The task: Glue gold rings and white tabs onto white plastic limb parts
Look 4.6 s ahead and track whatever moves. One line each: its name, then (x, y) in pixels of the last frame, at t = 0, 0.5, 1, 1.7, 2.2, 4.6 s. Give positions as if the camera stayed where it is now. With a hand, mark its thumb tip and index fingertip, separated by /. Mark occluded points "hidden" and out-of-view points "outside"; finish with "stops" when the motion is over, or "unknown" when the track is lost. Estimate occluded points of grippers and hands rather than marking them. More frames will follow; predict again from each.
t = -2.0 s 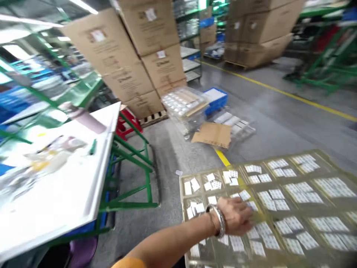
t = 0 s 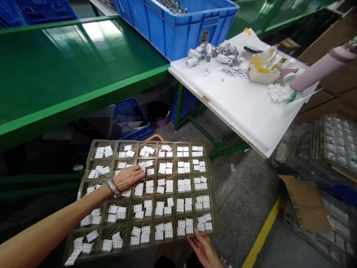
clear compartment tray of white tabs: (146, 197) (131, 163) (127, 161) (131, 165) stops
left hand: (146, 180)/(147, 176) (133, 155)/(133, 152) (169, 191)/(166, 185) (174, 187)/(170, 183) (175, 192)/(171, 188) (170, 187)/(167, 183)
right hand: (194, 228)/(191, 230) (172, 192)/(170, 195) (176, 188)/(177, 182) (178, 191)/(178, 186) (179, 197)/(181, 194) (176, 176)/(173, 179)

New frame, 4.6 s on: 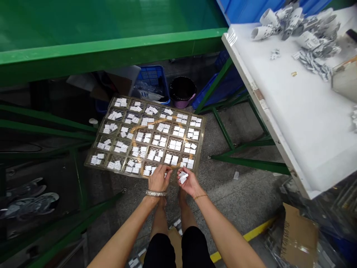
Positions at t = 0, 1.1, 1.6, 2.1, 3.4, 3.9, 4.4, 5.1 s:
bunch of white tab sheets: (182, 177) (172, 179) (169, 180) (167, 177) hidden (316, 102) hidden hidden
left hand: (174, 176)/(173, 171) (160, 172)/(158, 166) (159, 175)/(157, 168) (157, 170)/(156, 166) unknown
right hand: (183, 166)/(179, 168) (173, 169)/(169, 170) (170, 170)/(166, 172) (170, 168)/(165, 169) unknown

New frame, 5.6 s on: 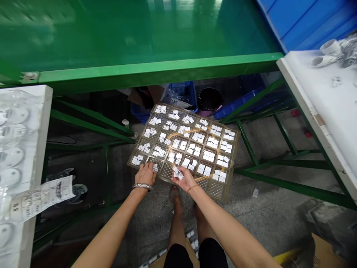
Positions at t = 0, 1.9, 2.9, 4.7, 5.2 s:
left hand: (157, 170)/(155, 164) (146, 162)/(143, 158) (146, 162)/(144, 158) unknown

